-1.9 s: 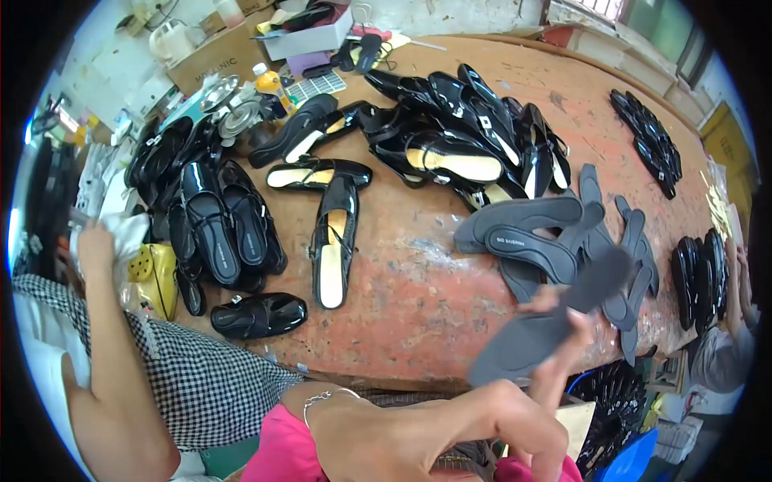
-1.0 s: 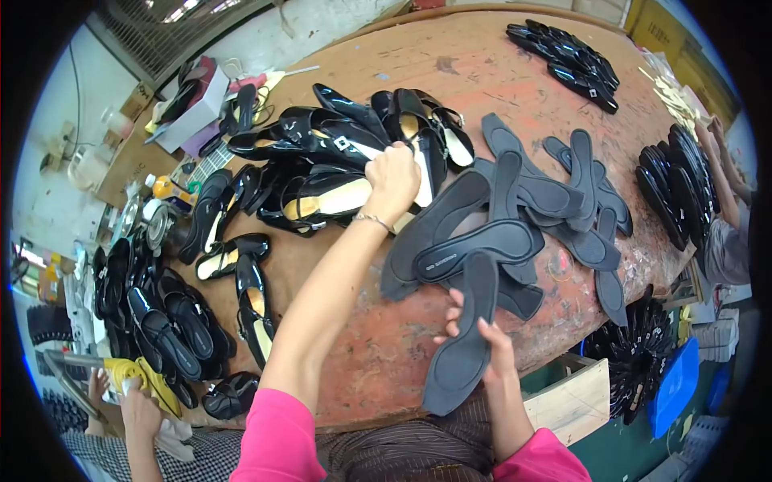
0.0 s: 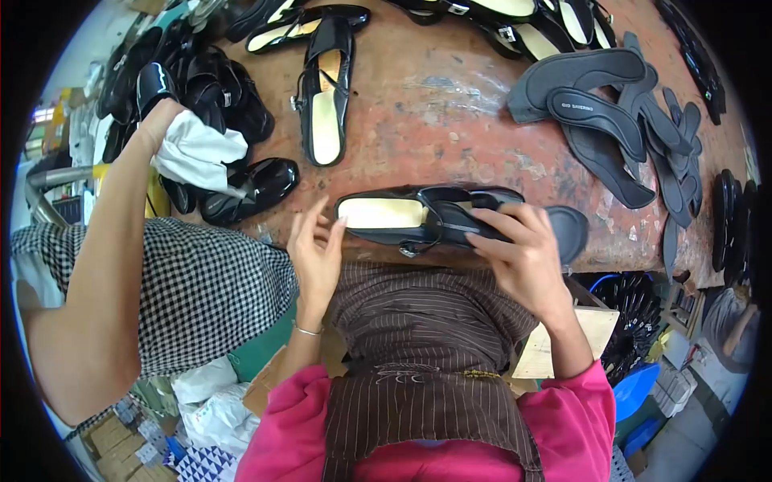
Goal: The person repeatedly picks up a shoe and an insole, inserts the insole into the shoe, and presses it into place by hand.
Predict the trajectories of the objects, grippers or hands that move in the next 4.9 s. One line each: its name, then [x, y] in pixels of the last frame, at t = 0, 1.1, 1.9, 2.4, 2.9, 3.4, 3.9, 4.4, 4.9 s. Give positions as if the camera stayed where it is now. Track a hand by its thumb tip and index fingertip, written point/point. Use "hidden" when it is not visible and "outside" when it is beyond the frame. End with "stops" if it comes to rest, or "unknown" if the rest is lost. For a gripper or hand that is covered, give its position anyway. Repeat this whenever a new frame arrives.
black patent mule with buckle: [428, 217] [405, 213] [424, 204] [431, 147] stops
dark gray insole: [513, 225] [432, 217] [439, 201] [439, 190] [430, 175] [424, 170] hidden hidden hidden
left hand: [338, 221]/[326, 198] [361, 208]/[348, 210] [350, 210]/[347, 216] [452, 268]/[446, 229] [451, 260]/[448, 223] [449, 256]/[446, 225] [450, 250]/[449, 224] [459, 259]/[447, 224] [455, 236]/[447, 216]
right hand: [493, 253]/[478, 237] [405, 228]/[388, 215] [443, 230]/[424, 216] [442, 238]/[439, 206] [432, 180]/[425, 142] [431, 154]/[432, 120] [431, 157]/[436, 136] [420, 140]/[424, 132] [407, 152]/[406, 139]

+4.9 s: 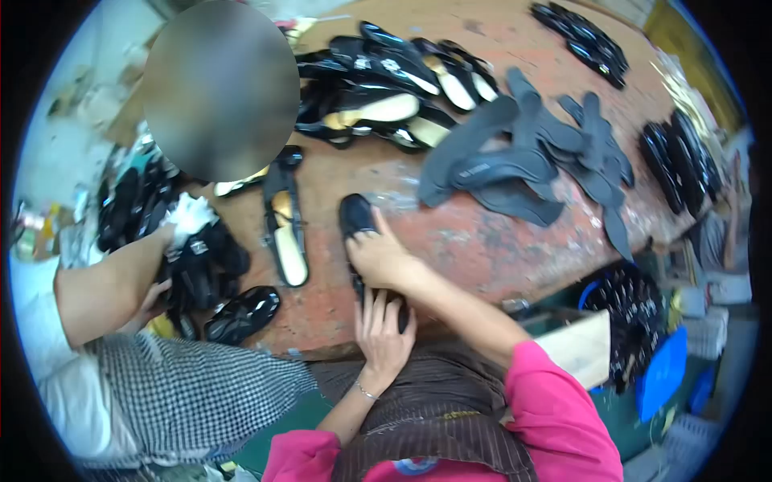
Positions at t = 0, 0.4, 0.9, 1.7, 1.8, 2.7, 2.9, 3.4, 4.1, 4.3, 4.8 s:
black patent mule with buckle: [367, 251] [217, 237] [193, 257] stops
black patent mule with buckle: [285, 223] [285, 223] [285, 223] [285, 223] [285, 223] [336, 257] [375, 298] [364, 301] [360, 300] [359, 300] [368, 301]
dark gray insole: [504, 166] [489, 168] [481, 178] [465, 291] [556, 226] [479, 244] [496, 271] [412, 291] [373, 301] [371, 302] [378, 300]
dark gray insole: [464, 142] [464, 142] [451, 141] [409, 193] [411, 195] [449, 188] stops
left hand: [409, 312]/[396, 299] [251, 270]/[241, 278] [288, 207]/[273, 194] [403, 175]/[420, 173] [397, 173]/[403, 172] [327, 305]/[285, 249] [349, 329]/[333, 275] [333, 325]/[306, 301] [330, 320]/[312, 304] [327, 312]/[315, 306] [311, 301]/[314, 308]
right hand: [354, 259]/[351, 249] [507, 188]/[495, 149] [494, 185]/[473, 154] [458, 282]/[450, 265] [573, 260]/[597, 219] [490, 205]/[456, 205] [474, 263]/[476, 227] [397, 306]/[386, 294] [349, 311]/[344, 302] [350, 313]/[345, 303] [359, 319]/[343, 311]

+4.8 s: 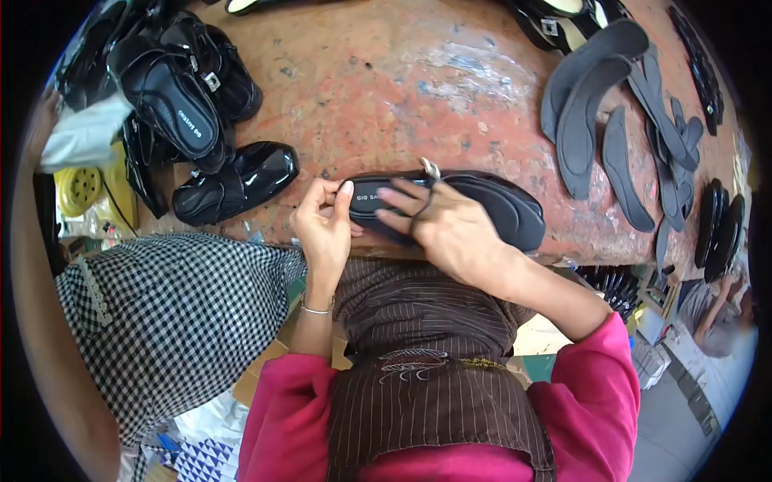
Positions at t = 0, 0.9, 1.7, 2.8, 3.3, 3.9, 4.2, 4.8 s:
black patent mule with buckle: [437, 207] [479, 162] [471, 151] outside [154, 72] stops
dark gray insole: [446, 207] [477, 205] hidden [314, 20] [156, 83] stops
black patent mule with buckle: outside outside outside outside outside [429, 205] [429, 209] [415, 203]
dark gray insole: [583, 120] [583, 120] [583, 120] [585, 107] [657, 180] [552, 221] [492, 221] [428, 206]
left hand: [346, 182]/[346, 191] [467, 274]/[471, 239] [465, 269]/[476, 242] [361, 108]/[339, 128] [281, 9]/[276, 1] [419, 247]/[416, 242] [335, 232]/[319, 213] [352, 224]/[327, 205]
right hand: [419, 229]/[395, 209] [474, 239]/[470, 214] [471, 169]/[477, 127] [585, 106]/[605, 107] [670, 174]/[660, 143] [556, 250]/[564, 212] [474, 242]/[466, 226] [394, 223]/[383, 212]

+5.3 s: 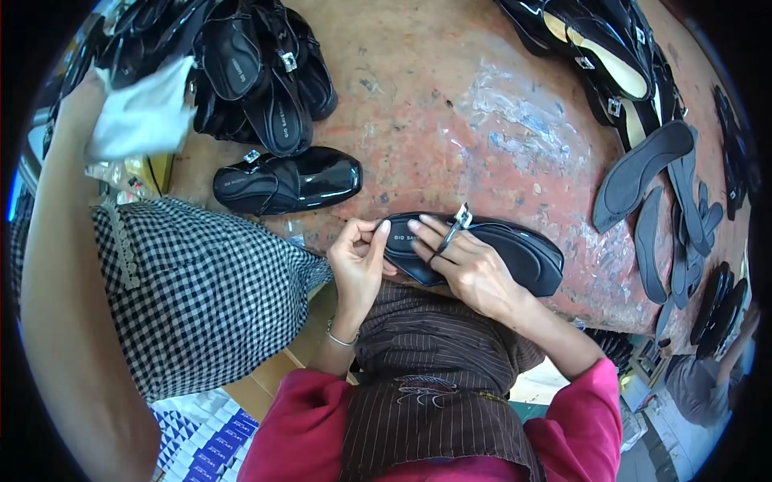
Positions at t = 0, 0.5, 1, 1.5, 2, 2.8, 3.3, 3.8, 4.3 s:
black patent mule with buckle: [464, 251] [469, 251] [538, 250] [527, 227] [532, 225] [530, 216] [534, 217] [542, 230] outside
dark gray insole: [473, 253] [475, 248] [523, 274] [525, 256] [526, 241] hidden hidden hidden hidden
dark gray insole: [641, 172] [641, 172] [641, 172] [641, 172] [641, 172] [641, 172] [641, 172] [641, 172] [666, 174]
left hand: [385, 225]/[382, 231] [384, 220]/[379, 231] [499, 337]/[507, 312] [499, 330]/[509, 307] [496, 325]/[507, 301] [506, 331]/[522, 299] [512, 323]/[521, 289] [539, 298]/[531, 262] [309, 90]/[303, 90]
right hand: [439, 267]/[418, 237] [464, 274]/[452, 257] [538, 271]/[574, 244] [529, 247]/[528, 210] [537, 250]/[544, 233] [537, 214]/[531, 216] [528, 206]/[524, 214] [582, 233]/[573, 224] [634, 171]/[669, 182]

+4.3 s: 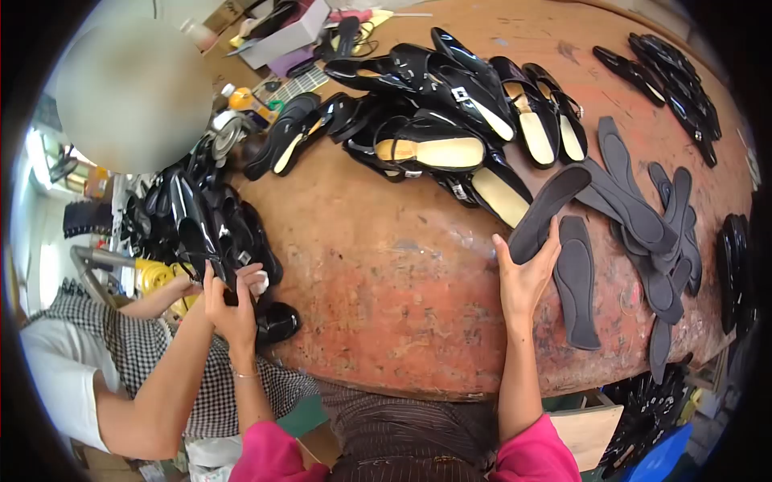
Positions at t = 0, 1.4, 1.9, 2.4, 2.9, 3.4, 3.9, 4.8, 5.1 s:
black patent mule with buckle: [199, 235] [279, 247] stops
black patent mule with buckle: [308, 135] [382, 324] [389, 345] [382, 341] [385, 345] [405, 342] [425, 349] stops
dark gray insole: [546, 212] [537, 319] [434, 355] [396, 342] [401, 345] [413, 338] [428, 343] stops
left hand: [239, 281]/[236, 282] [342, 355]/[350, 347] [346, 349]/[329, 323] [345, 343]/[333, 323] [337, 331]/[338, 326] [347, 352]/[344, 358] [412, 316]/[404, 286] [452, 281]/[459, 276] [400, 320]/[387, 297]
right hand: [501, 237]/[557, 217] [565, 308]/[555, 267] [411, 365]/[402, 351] [364, 351]/[360, 340] [370, 360]/[345, 341] [417, 352]/[414, 330] [448, 314]/[466, 289] [470, 281]/[465, 297] [443, 300]/[462, 287]

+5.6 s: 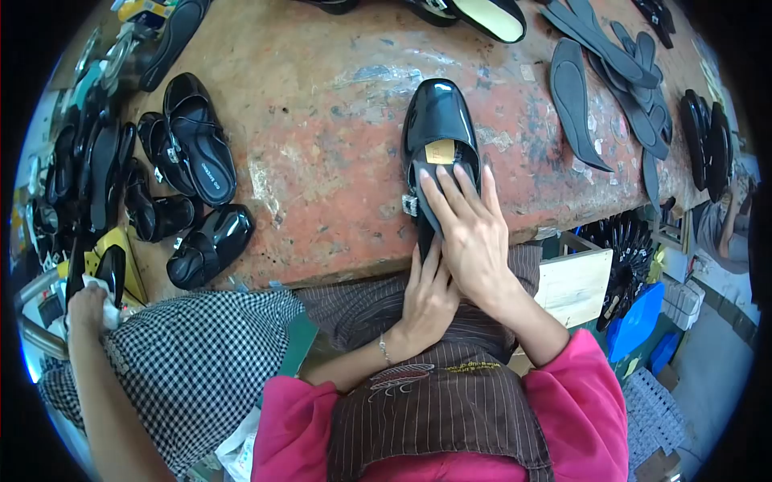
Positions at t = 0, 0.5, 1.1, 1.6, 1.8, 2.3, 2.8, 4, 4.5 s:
black patent mule with buckle: [439, 166] [431, 162] [428, 148] [334, 101] [118, 158] [157, 158] stops
dark gray insole: [439, 187] hidden hidden [329, 136] [134, 172] hidden hidden [172, 173] [172, 173]
black patent mule with buckle: outside outside outside outside outside outside [409, 215] [366, 224] [362, 223]
dark gray insole: [573, 106] [573, 106] [573, 106] [570, 81] [562, 88] [632, 98] [582, 196] [388, 221] [384, 222]
left hand: [455, 283]/[457, 257] [459, 275]/[459, 240] [455, 270]/[457, 234] [368, 204]/[353, 217] [167, 192]/[155, 195] outside [337, 197]/[342, 150] [319, 244]/[294, 222] [307, 228]/[299, 222]
right hand: [445, 213]/[431, 176] [443, 165]/[436, 139] [426, 146]/[428, 153] [563, 109]/[591, 88] [561, 128]/[584, 99] [662, 150]/[650, 112] [613, 174]/[588, 139] [351, 237]/[350, 229] [350, 240]/[342, 225]

